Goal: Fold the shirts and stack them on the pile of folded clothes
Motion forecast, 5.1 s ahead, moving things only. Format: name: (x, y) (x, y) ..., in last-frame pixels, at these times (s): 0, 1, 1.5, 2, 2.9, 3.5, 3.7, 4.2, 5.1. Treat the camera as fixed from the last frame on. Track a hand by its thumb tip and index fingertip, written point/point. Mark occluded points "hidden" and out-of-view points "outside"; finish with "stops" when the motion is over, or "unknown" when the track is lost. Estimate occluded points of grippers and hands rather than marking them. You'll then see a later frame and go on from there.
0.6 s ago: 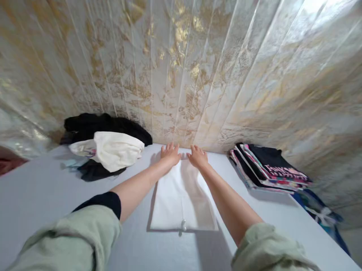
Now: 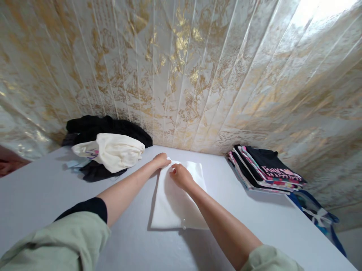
white buttoned shirt: (180, 196) (170, 178) (192, 213) (175, 200) (172, 201) (170, 202) stops
left hand: (170, 163)/(168, 163) (153, 153)/(169, 166) (175, 171)/(191, 188) (160, 173)/(155, 164) (157, 170)/(157, 168) (161, 167)/(162, 163) (160, 167)/(157, 162) (157, 167)/(160, 161) (157, 165)/(156, 157)
right hand: (172, 173)/(171, 169) (181, 147)/(181, 147) (203, 163)/(198, 161) (199, 178)/(199, 174) (178, 172)/(175, 166) (163, 161)/(162, 161) (164, 164)/(162, 155) (167, 161)/(163, 155) (161, 160)/(160, 154)

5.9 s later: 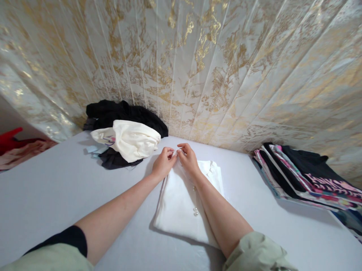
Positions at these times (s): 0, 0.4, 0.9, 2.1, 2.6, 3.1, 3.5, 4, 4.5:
white buttoned shirt: (187, 201) (187, 201) (188, 201) (192, 197) (192, 197) (192, 196) stops
left hand: (175, 155)/(174, 151) (175, 154)/(175, 155) (164, 154)/(169, 151) (172, 158)/(172, 156) (172, 158)/(173, 156) (175, 156)/(175, 154) (176, 151)/(175, 150) stops
right hand: (179, 151)/(178, 147) (179, 151)/(177, 150) (179, 153)/(177, 154) (219, 162)/(218, 163) (219, 164)/(219, 166) (220, 167)/(219, 167) stops

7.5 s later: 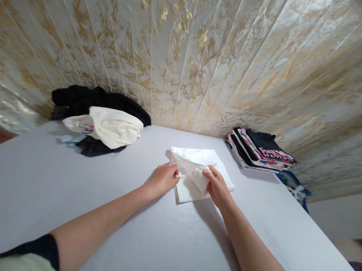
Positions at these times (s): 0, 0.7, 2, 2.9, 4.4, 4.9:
left hand: (178, 177)/(177, 178) (178, 171)/(177, 173) (177, 167)/(179, 167) (178, 163)/(181, 157) (185, 173)/(190, 171) (169, 157)/(176, 154)
right hand: (204, 171)/(204, 173) (202, 173)/(201, 176) (211, 167)/(210, 170) (212, 169)/(211, 171) (216, 167)/(214, 169) (216, 168)/(214, 169)

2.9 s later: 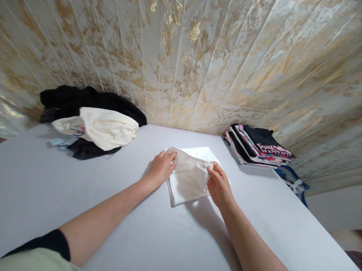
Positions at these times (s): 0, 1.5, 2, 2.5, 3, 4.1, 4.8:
left hand: (174, 162)/(178, 156) (183, 173)/(188, 170) (165, 156)/(173, 153) (176, 168)/(182, 173) (179, 167)/(186, 163) (171, 161)/(180, 160) (175, 163)/(180, 160)
right hand: (209, 168)/(208, 170) (213, 166)/(211, 168) (213, 166)/(211, 168) (213, 167)/(210, 168) (217, 164)/(215, 166) (208, 169)/(204, 169) (204, 171)/(201, 173)

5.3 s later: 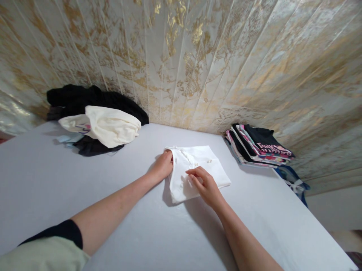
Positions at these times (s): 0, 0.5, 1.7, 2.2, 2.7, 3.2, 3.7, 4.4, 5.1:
white buttoned shirt: (195, 170) (194, 170) (188, 166) (186, 165) (187, 170) (186, 171) (188, 165) (185, 169) (183, 168)
left hand: (174, 161)/(178, 157) (168, 157)/(171, 157) (167, 158)/(164, 159) (163, 154)/(164, 153) (169, 164)/(162, 167) (167, 156)/(164, 159) (191, 173)/(190, 168) (168, 151)/(170, 148) (168, 150)/(169, 148)
right hand: (190, 176)/(186, 175) (192, 177)/(187, 176) (207, 173)/(209, 178) (208, 176)/(212, 183) (211, 172)/(211, 172) (210, 170)/(210, 170) (195, 174)/(191, 161) (199, 170)/(196, 171) (195, 159)/(194, 160)

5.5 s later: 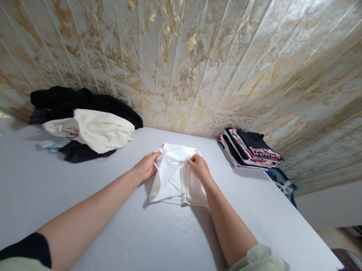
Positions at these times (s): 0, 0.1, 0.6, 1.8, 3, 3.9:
left hand: (162, 155)/(163, 153) (162, 155)/(164, 153) (162, 155)/(163, 153) (174, 172)/(173, 167) (166, 155)/(165, 155) (161, 129)/(161, 127)
right hand: (190, 162)/(190, 164) (188, 163)/(188, 165) (194, 165)/(189, 163) (188, 171)/(188, 170) (203, 154)/(201, 152) (200, 158)/(202, 151)

